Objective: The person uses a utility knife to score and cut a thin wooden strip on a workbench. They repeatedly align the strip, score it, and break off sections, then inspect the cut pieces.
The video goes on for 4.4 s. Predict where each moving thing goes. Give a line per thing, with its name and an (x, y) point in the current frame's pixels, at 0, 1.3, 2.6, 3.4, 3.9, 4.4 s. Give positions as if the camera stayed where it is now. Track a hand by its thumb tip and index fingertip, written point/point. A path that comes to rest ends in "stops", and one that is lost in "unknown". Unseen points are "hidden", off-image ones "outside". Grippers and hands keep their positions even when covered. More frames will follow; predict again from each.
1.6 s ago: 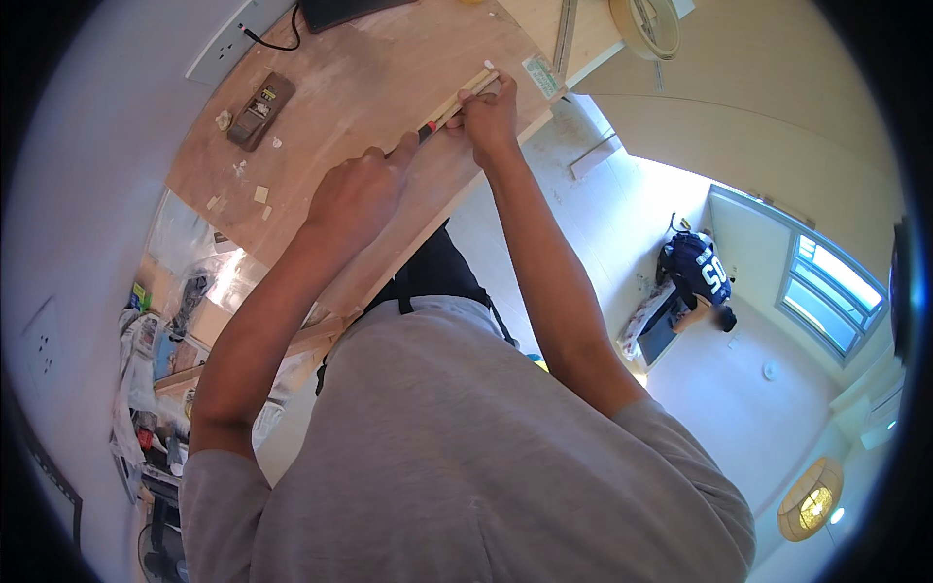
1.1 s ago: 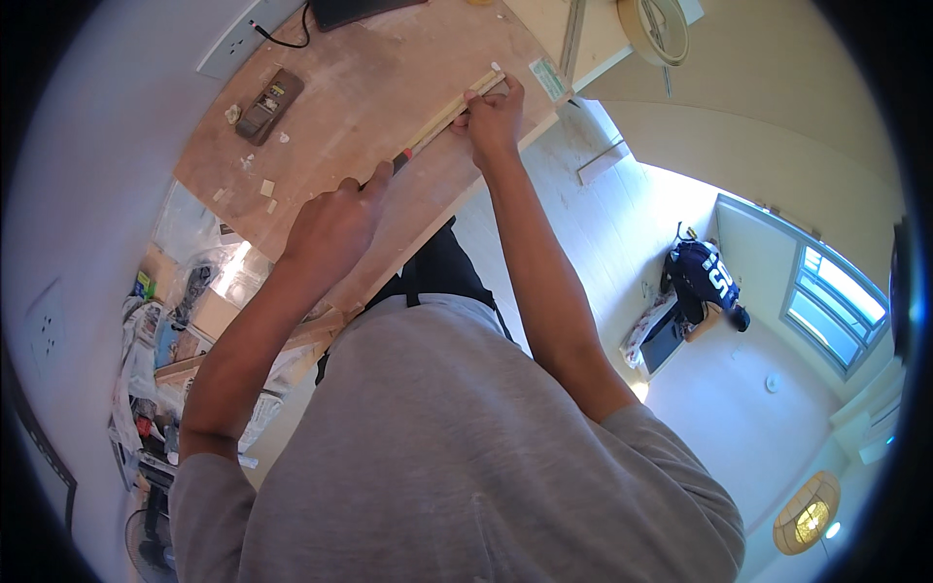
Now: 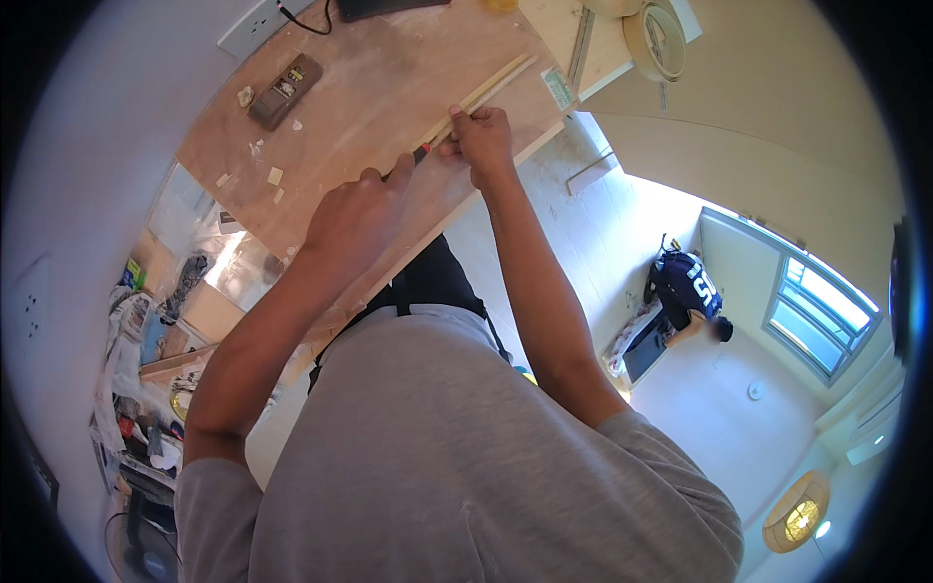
red and black utility knife: (417, 156) (399, 176) (367, 206) (351, 217) (373, 194) (340, 238)
pale flexible edge-banding strip: (442, 130) (428, 138) (414, 150) (418, 142) stops
thin wooden strip: (445, 137) (430, 149) (405, 170) (404, 172) (409, 160) (392, 180)
left hand: (389, 201)/(398, 159) (371, 230)/(379, 183) (339, 261)/(345, 215) (331, 271)/(333, 226) (345, 245)/(355, 201) (320, 291)/(325, 244)
right hand: (454, 103)/(473, 111) (433, 119)/(452, 128) (409, 142)/(423, 157) (418, 134)/(430, 148) (416, 128)/(435, 138) (403, 143)/(431, 139)

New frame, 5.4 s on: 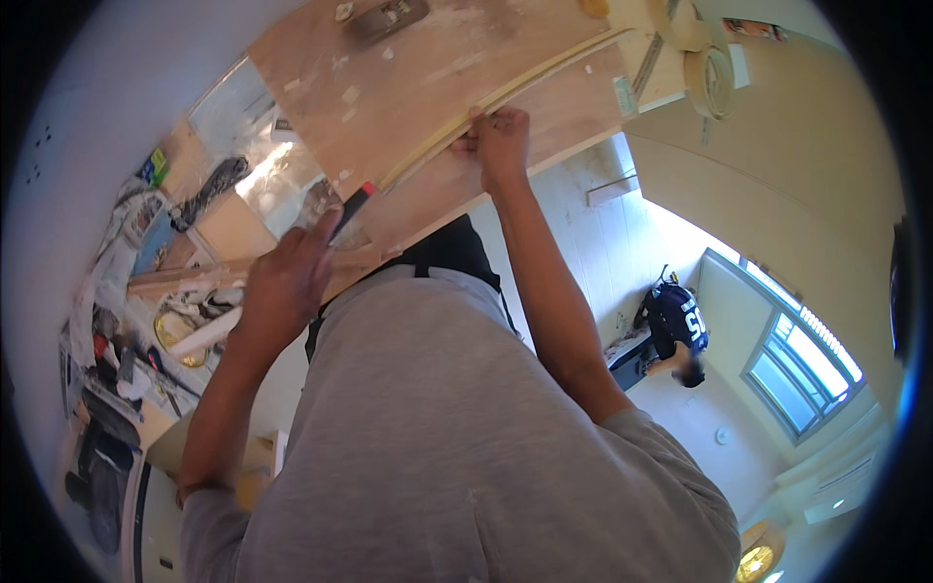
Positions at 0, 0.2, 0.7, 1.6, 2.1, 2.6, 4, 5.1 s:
red and black utility knife: (351, 206) (432, 138) (462, 117) (412, 156) (348, 210) (400, 102) hidden (445, 113)
pale flexible edge-banding strip: (484, 103) (508, 87) (514, 82) (497, 92) (494, 93) (515, 77) (598, 83) (627, 105)
thin wooden strip: (449, 141) (480, 118) (489, 108) (450, 140) (458, 136) (478, 115) (539, 99) (536, 103)
left hand: (330, 254)/(338, 204) (396, 191)/(411, 147) (422, 160)/(441, 122) (369, 216)/(389, 165) (317, 254)/(327, 207) (372, 147)/(378, 104) (545, 120)/(542, 91) (689, 113)/(680, 95)
right hand: (474, 108)/(492, 114) (505, 92)/(513, 103) (501, 86)/(512, 98) (459, 109)/(476, 116) (462, 110)/(479, 117) (526, 76)/(534, 87) (568, 87)/(562, 74) (552, 98)/(546, 78)

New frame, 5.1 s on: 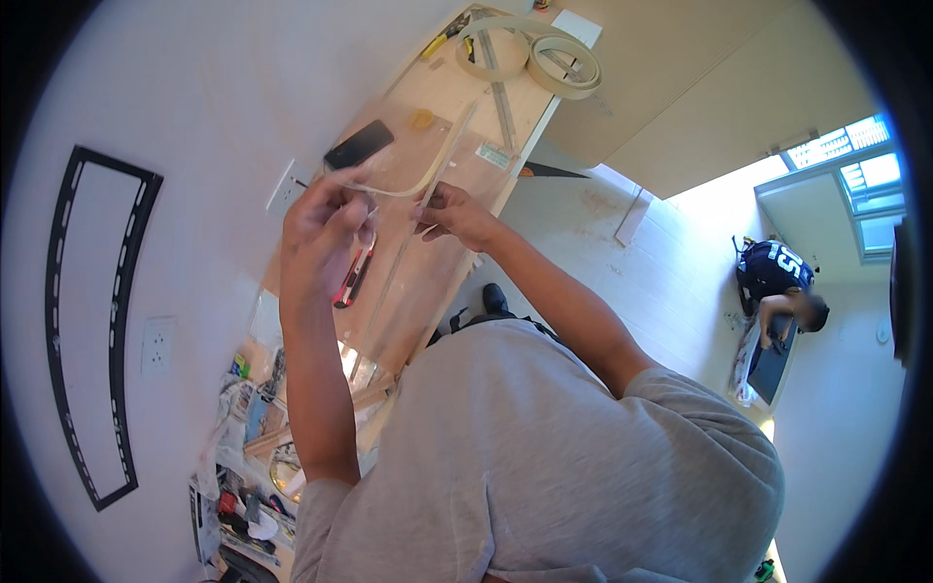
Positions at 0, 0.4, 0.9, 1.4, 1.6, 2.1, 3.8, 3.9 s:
red and black utility knife: (354, 273) (354, 273) (362, 259) (350, 264) (313, 287) (270, 325) (354, 304) (354, 303)
pale flexible edge-banding strip: (423, 185) (497, 232) (410, 302) (385, 314) (392, 328) (340, 323) (362, 313) (362, 313)
thin wooden strip: (414, 223) (437, 192) (418, 275) (399, 303) (400, 309) (355, 305) (367, 317) (367, 317)
left hand: (348, 194)/(367, 178) (462, 248)/(461, 237) (365, 277)/(352, 259) (350, 283)/(339, 267) (310, 300)/(319, 293) (257, 340)/(276, 322) (355, 334)/(346, 290) (355, 333)/(346, 290)
right hand: (414, 214)/(413, 201) (420, 237)/(411, 227) (409, 264)/(415, 263) (398, 279)/(409, 291) (403, 282)/(409, 295) (377, 258)/(384, 274) (426, 236)/(436, 219) (426, 236)/(437, 220)

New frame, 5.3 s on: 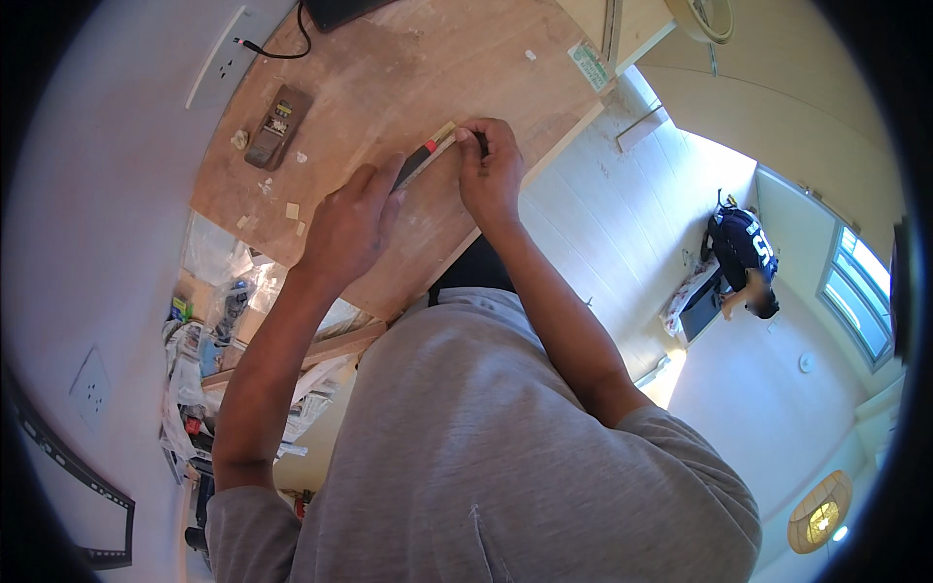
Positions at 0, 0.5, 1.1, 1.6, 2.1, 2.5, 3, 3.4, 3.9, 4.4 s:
red and black utility knife: (415, 159) (423, 153) (411, 162) (419, 162) (401, 183) (364, 223) (388, 172) (410, 163) stops
pale flexible edge-banding strip: (413, 171) (422, 165) (412, 176) (437, 143) (426, 152) (400, 182) (399, 176) (411, 173) stops
thin wooden strip: (413, 176) (420, 171) (410, 183) (419, 174) (428, 165) (401, 192) (399, 184) (410, 178) stops
left hand: (396, 198)/(397, 157) (399, 187)/(406, 149) (386, 201)/(392, 160) (393, 203)/(400, 165) (372, 223)/(379, 183) (349, 260)/(351, 220) (368, 211)/(369, 169) (387, 195)/(393, 155) stops
right hand: (462, 130)/(468, 129) (459, 133)/(464, 134) (453, 141)/(454, 141) (449, 140)/(455, 143) (443, 143)/(451, 138) stops

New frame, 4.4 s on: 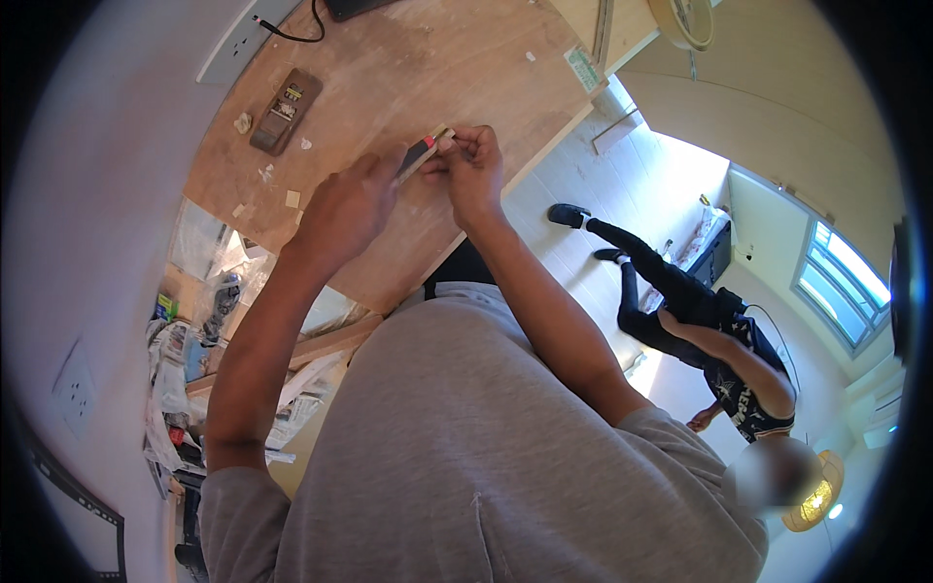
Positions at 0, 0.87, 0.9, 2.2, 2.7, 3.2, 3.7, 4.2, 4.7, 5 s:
red and black utility knife: (415, 152) (418, 150) (416, 151) (423, 151) (344, 152) (334, 172) stops
pale flexible edge-banding strip: (413, 166) (413, 168) (412, 169) (437, 135) (350, 216) (339, 234) (346, 232) (330, 262) (343, 202) (374, 200)
thin wooden strip: (411, 171) (411, 173) (410, 173) hidden (354, 224) (348, 241) (356, 237) (357, 249) (359, 269) (368, 291)
left hand: (389, 187)/(398, 149) (388, 185)/(403, 147) (388, 184)/(401, 145) (392, 191)/(399, 154) (331, 189)/(338, 140) (328, 226)/(317, 194) (338, 241)/(341, 224) (343, 240)/(349, 241) (339, 239)/(323, 211) (362, 298)/(356, 277)
right hand: (441, 138)/(450, 131) (441, 137)/(450, 132) (441, 137)/(450, 132) (441, 137)/(451, 135) (443, 140)/(450, 129) (462, 152)/(458, 136) (470, 164)/(464, 144) (459, 181)/(450, 153) (456, 207)/(455, 200) (480, 240)/(479, 225)

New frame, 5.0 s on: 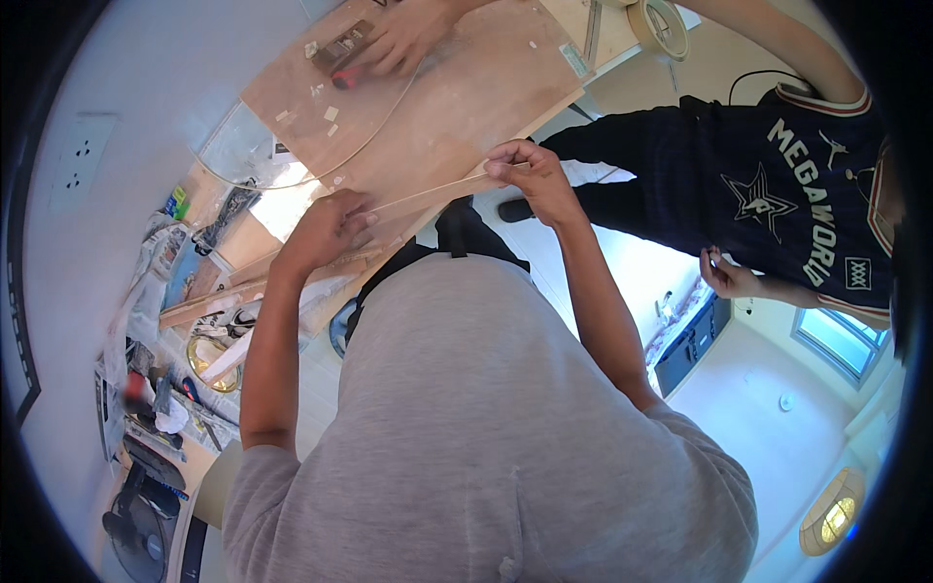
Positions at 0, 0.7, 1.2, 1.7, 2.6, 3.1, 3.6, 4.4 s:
thin wooden strip: (379, 208) (472, 283) (593, 327) (623, 336) (674, 333) (672, 345) (653, 345) (633, 343)
left hand: (372, 214)/(370, 200) (427, 304)/(433, 271) (548, 327)/(537, 324) (600, 337)/(590, 320) (619, 327)/(630, 310) (616, 339)/(628, 322) (594, 335)/(603, 321) (582, 348)/(577, 334)
right hand: (489, 169)/(489, 161) (629, 280)/(625, 254) (686, 346)/(682, 327) (652, 349)/(652, 334) (675, 346)/(676, 325) (673, 352)/(672, 333) (683, 358)/(682, 345) (689, 351)/(684, 346)

